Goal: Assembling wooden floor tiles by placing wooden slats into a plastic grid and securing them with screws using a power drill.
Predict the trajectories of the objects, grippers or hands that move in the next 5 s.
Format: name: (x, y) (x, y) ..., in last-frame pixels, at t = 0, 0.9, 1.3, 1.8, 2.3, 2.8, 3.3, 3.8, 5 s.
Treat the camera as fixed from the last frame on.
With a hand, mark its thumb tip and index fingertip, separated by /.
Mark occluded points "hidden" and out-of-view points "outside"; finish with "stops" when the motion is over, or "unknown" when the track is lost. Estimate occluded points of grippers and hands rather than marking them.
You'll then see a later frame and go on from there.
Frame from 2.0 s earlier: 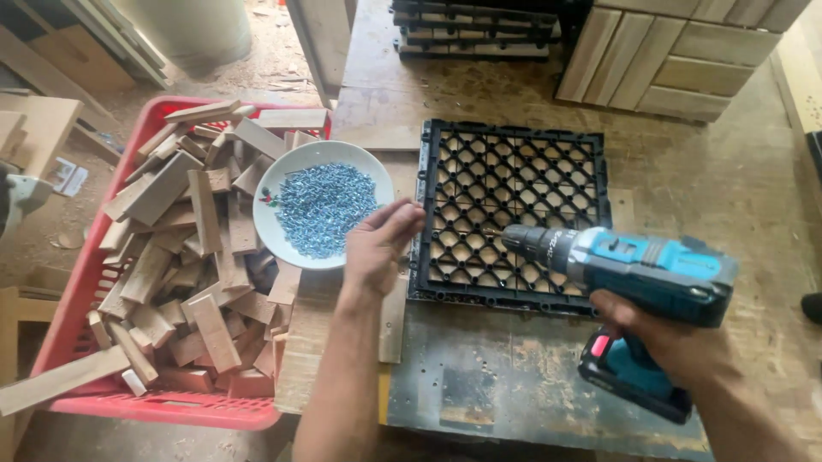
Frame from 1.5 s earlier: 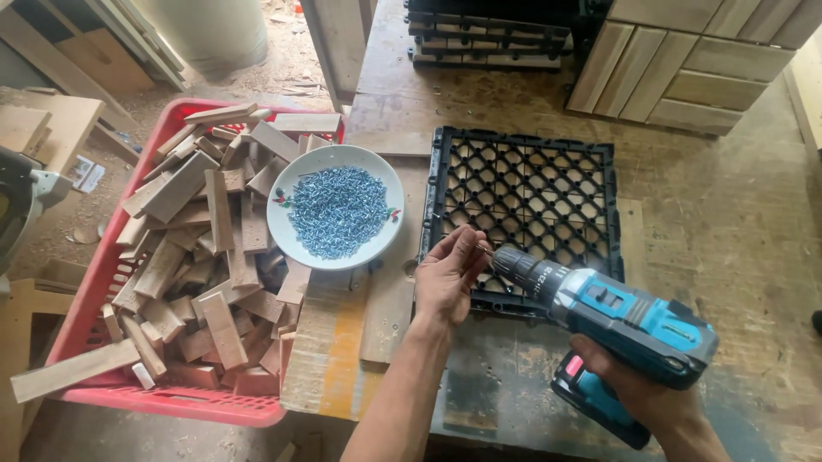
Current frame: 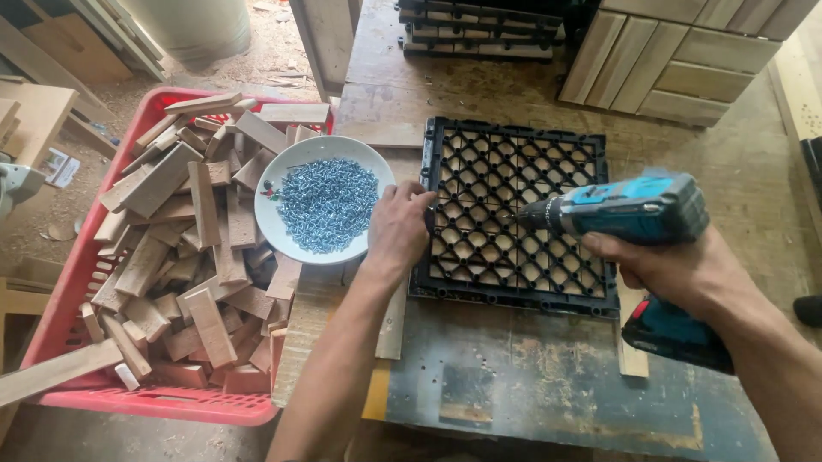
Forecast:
teal cordless drill: (636, 225) (562, 152) (582, 218) (664, 344) (648, 352) (661, 292) (608, 243) (583, 223) (686, 327)
left hand: (410, 211)/(433, 196) (433, 221)/(423, 224) (423, 205)/(418, 220) (487, 244)/(499, 244) (489, 245)/(500, 253) (451, 233)/(465, 255) (365, 220)/(346, 203) (350, 204)/(346, 208) (529, 238)/(535, 254)
right hand: (590, 237)/(611, 257) (527, 196)/(530, 174) (555, 249)/(569, 208) (612, 349)/(625, 379) (596, 365)/(624, 374) (613, 303)/(633, 273) (566, 270)/(583, 233) (556, 261)/(564, 234) (631, 344)/(646, 304)

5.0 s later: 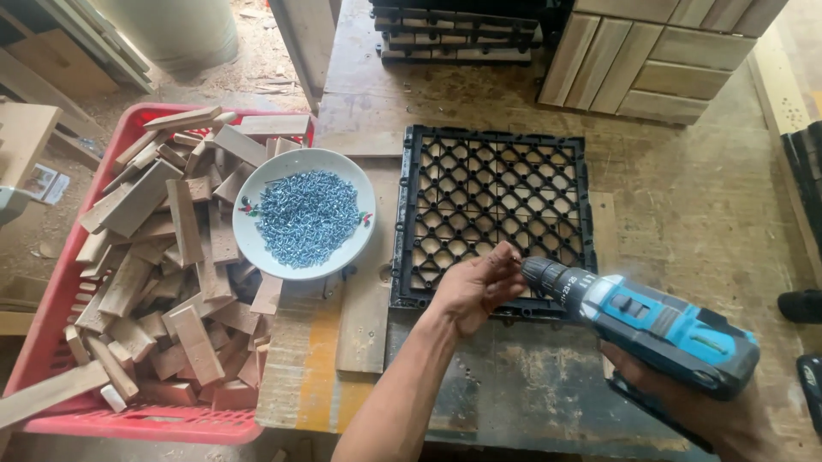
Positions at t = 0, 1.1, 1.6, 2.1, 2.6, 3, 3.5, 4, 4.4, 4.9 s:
teal cordless drill: (661, 334) (554, 117) (586, 211) (609, 295) (594, 219) (512, 149) (481, 125) (590, 251) (644, 278) (649, 171)
left hand: (505, 248)/(513, 263) (327, 216)/(329, 208) (344, 207)/(348, 209) (451, 218)/(462, 224) (447, 234)/(451, 232) (410, 214)/(407, 210) (411, 209)/(411, 203) (440, 200)/(448, 206) (490, 221)/(499, 233) (343, 213)/(321, 203)
right hand: (607, 352)/(623, 311) (520, 155)/(544, 150) (545, 231)/(563, 201) (563, 308)/(579, 332) (550, 242)/(560, 229) (473, 181)/(493, 148) (454, 170)/(466, 156) (542, 264)/(560, 288) (598, 302)/(614, 257) (605, 190)/(623, 201)

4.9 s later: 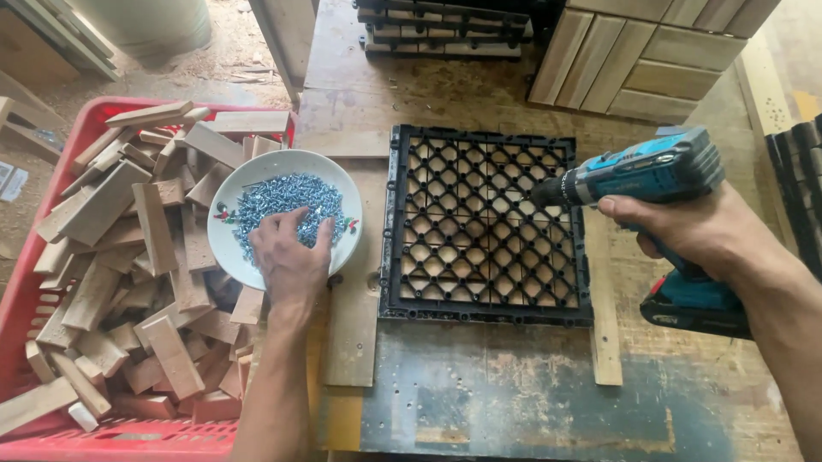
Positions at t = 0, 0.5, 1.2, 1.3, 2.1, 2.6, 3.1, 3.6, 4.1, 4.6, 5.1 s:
teal cordless drill: (649, 182) (610, 145) (675, 258) (684, 283) (653, 149) (589, 92) (571, 101) (661, 262) (667, 275) (786, 313) (786, 313)
wooden floor tile with black plastic grid: (484, 221) (484, 221) (484, 221) (484, 221) (484, 221) (484, 221) (484, 221) (484, 221) (484, 221) (489, 221) (513, 191)
left hand: (328, 220)/(304, 210) (330, 226)/(322, 223) (467, 210)/(471, 203) (493, 205)/(501, 210) (508, 225)/(457, 184) (505, 227)/(457, 187) (501, 244)/(476, 203) (449, 315)/(436, 259) (450, 311)/(434, 256) (437, 308)/(429, 257) (422, 285)/(435, 188)
right hand: (603, 201)/(621, 212) (570, 187)/(595, 177) (615, 264)/(626, 268) (618, 284)/(629, 294) (598, 170)/(609, 174) (559, 139)/(564, 138) (546, 151)/(549, 132) (651, 274)/(663, 216) (675, 307)/(639, 236) (576, 323)/(526, 254) (634, 259)/(582, 195)

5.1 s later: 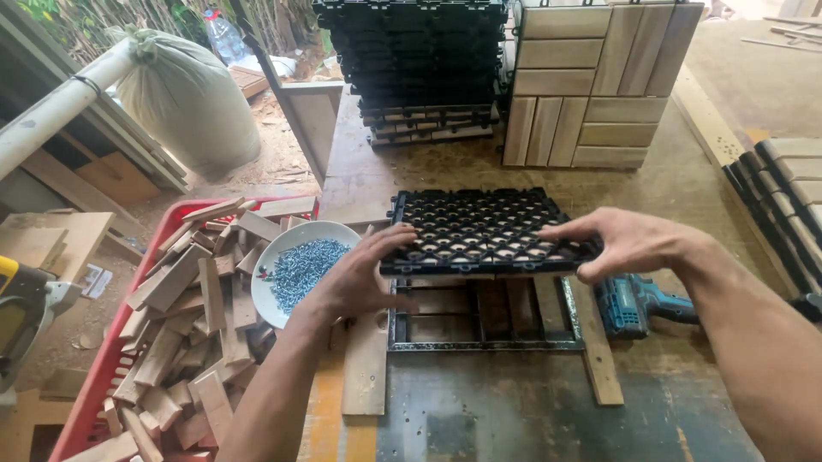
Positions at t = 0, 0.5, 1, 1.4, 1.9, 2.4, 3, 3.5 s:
wooden floor tile with black plastic grid: (485, 234) (498, 177) (505, 137) (494, 218) (568, 287) (789, 320) outside outside
left hand: (416, 314)/(418, 235) (429, 189)/(394, 161) (430, 142)/(410, 151) (400, 213)/(397, 221) (430, 295)/(446, 260) (641, 302)/(611, 260) (694, 320)/(692, 307) outside
right hand: (581, 273)/(538, 230) (544, 202)/(551, 193) (590, 142)/(607, 126) (600, 258)/(589, 209) (644, 380)/(646, 355) outside outside outside

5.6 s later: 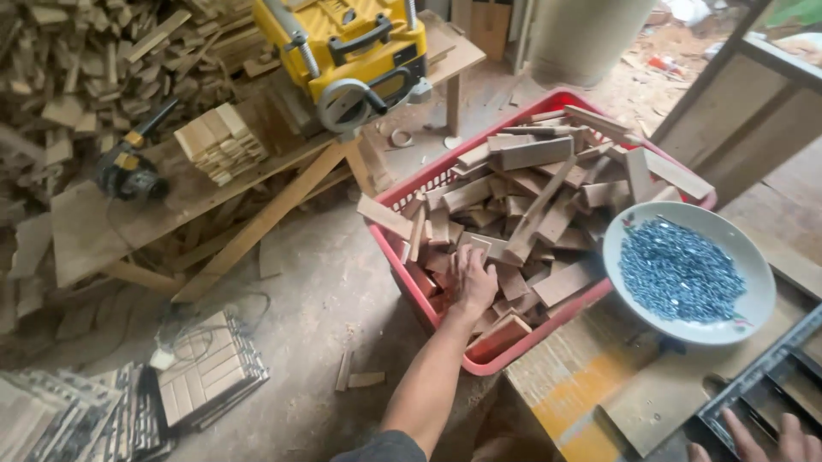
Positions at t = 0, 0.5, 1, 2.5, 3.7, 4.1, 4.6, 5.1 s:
long pale wooden slat: (388, 217) (407, 232) hidden hidden hidden hidden hidden hidden
left hand: (492, 268)/(484, 254) (409, 235)/(401, 232) (571, 174)/(535, 126) (565, 164)/(578, 167) (453, 252)/(483, 228) (534, 168)/(535, 149) (501, 193)/(491, 184) (449, 245)/(433, 235)

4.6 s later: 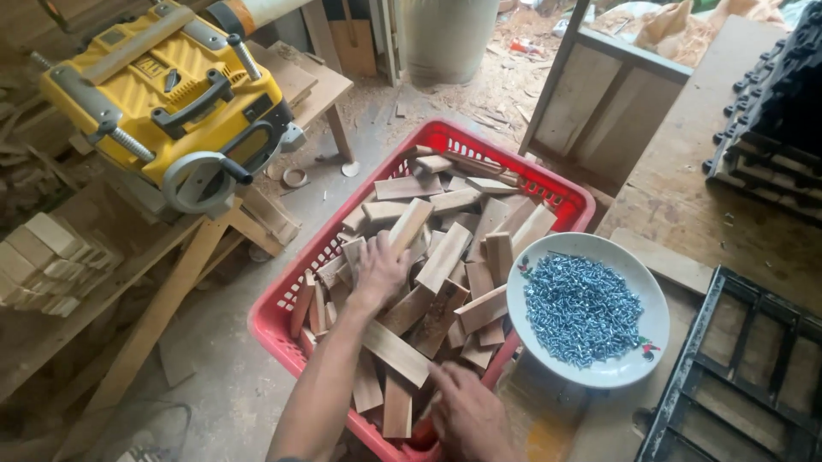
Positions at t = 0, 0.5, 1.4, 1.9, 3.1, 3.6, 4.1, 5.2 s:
pale wooden slat: hidden (467, 301) (395, 375) outside outside stops
brown-streaked wooden slat: hidden (358, 304) (362, 373) (502, 437) outside outside outside outside
tan wooden slat: hidden hidden (326, 372) (468, 399) (710, 427) outside outside outside
left hand: (405, 252)/(393, 242) (364, 333)/(344, 326) (358, 377)/(369, 346) (479, 437)/(513, 390) outside/(754, 432) outside/(778, 441) outside/(770, 432) outside
right hand: (432, 405)/(427, 364) (432, 338)/(449, 297) (393, 410)/(389, 361) outside outside outside outside outside

